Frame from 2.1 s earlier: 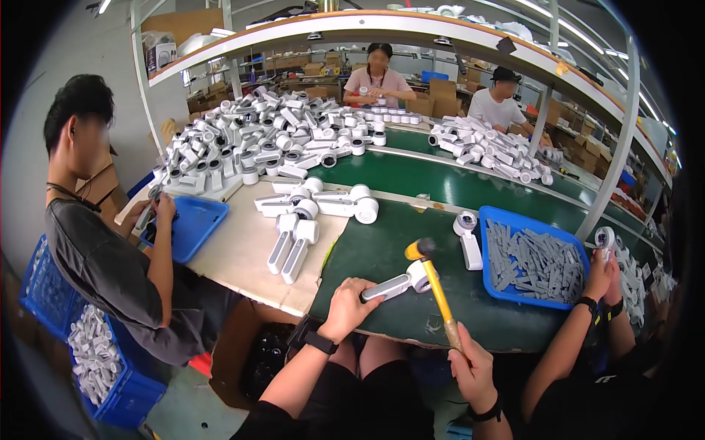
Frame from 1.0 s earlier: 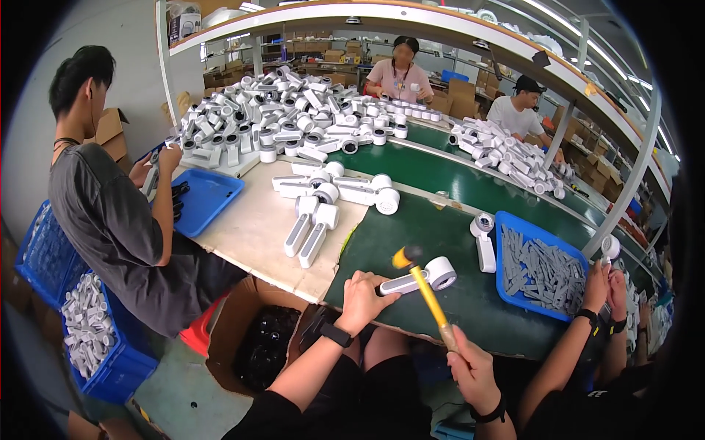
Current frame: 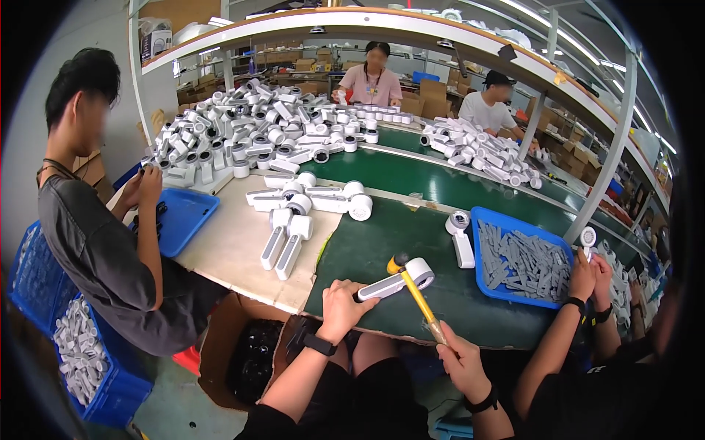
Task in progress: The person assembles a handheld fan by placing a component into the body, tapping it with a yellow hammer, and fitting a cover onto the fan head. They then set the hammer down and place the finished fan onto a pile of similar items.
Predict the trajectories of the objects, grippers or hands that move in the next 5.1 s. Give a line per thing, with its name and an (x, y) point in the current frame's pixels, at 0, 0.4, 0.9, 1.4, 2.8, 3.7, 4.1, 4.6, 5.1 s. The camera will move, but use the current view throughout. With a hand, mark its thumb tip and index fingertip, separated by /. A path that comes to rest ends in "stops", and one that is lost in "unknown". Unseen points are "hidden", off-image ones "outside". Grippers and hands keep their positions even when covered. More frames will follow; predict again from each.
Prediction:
yellow hammer: (418, 297) (426, 298) (423, 302) (396, 299) (404, 298) (434, 298) (461, 304) (448, 304) (425, 290)
white handheld fan: (394, 283) (401, 283) (385, 285) (368, 281) (371, 280) (340, 259) (291, 258) stops
white handheld fan: hidden hidden hidden hidden (441, 260) (441, 260) (441, 260) (420, 264) (391, 281)
left hand: (375, 302)/(367, 291) (378, 301)/(370, 288) (359, 291)/(359, 281) (349, 299)/(341, 291) (352, 299)/(345, 290) (333, 274)/(331, 257) (375, 276)/(369, 251) (402, 287)/(397, 268) (368, 294)/(362, 283)
right hand: (438, 351)/(440, 323) (442, 346)/(446, 322) (435, 355)/(442, 328) (427, 354)/(427, 324) (428, 347)/(429, 321) (448, 355)/(453, 329) (466, 346)/(473, 324) (457, 357)/(462, 333) (443, 347)/(448, 319)

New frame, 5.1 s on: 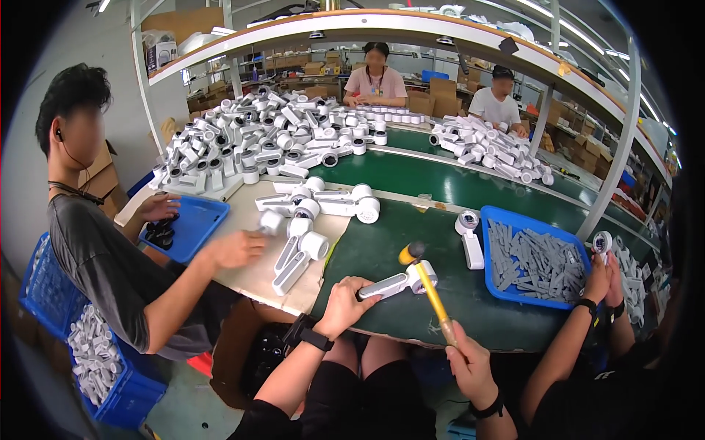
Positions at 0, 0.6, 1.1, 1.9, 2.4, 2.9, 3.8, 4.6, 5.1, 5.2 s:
yellow hammer: (432, 293) (411, 305) (396, 306) (385, 320) (416, 304) (427, 301) (392, 308) (376, 320) (397, 305) (395, 307)
white handheld fan: (398, 284) (398, 282) (394, 287) (394, 287) (394, 287) (395, 285) (372, 284) (375, 285) (379, 277) (378, 272)
left hand: (377, 297)/(371, 286) (380, 297)/(374, 286) (375, 305)/(366, 292) (373, 304)/(361, 296) (373, 301)/(364, 289) (374, 301)/(365, 289) (359, 302)/(350, 294) (359, 304)/(347, 294) (370, 294)/(363, 279) (367, 288)/(363, 272)
right hand: (450, 350)/(455, 322) (441, 354)/(442, 327) (432, 355)/(427, 325) (423, 365)/(418, 339) (442, 350)/(443, 322) (448, 351)/(451, 326) (425, 356)/(423, 330) (409, 370)/(406, 343) (421, 355)/(423, 328) (422, 357)/(423, 329)

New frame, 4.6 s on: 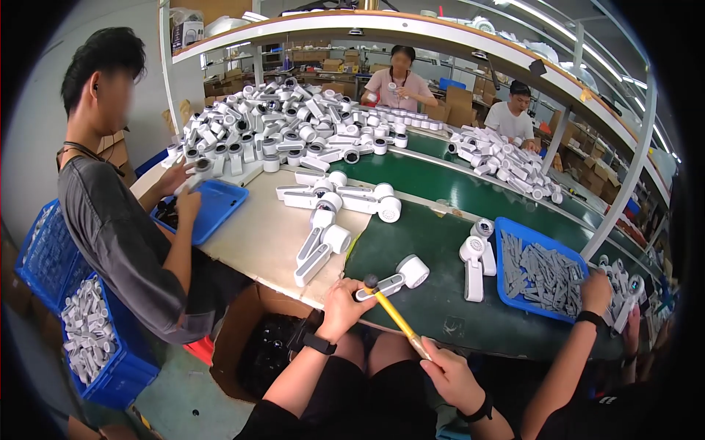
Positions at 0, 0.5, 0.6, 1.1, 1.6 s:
yellow hammer: (395, 315) (416, 302) (413, 303) (497, 298) (477, 308)
white handheld fan: (394, 280) (400, 272) (399, 268) (318, 233) (315, 243)
white handheld fan: (473, 267) (473, 267) (473, 267) (473, 267) (460, 260)
left hand: (375, 298)/(364, 288) (387, 289)/(383, 274) (385, 283)/(383, 266) (323, 250)/(319, 234) (444, 288)/(445, 260)
right hand: (424, 366)/(423, 339) (435, 351)/(439, 325) (436, 353)/(438, 327) (494, 343)/(505, 323) (476, 355)/(486, 334)

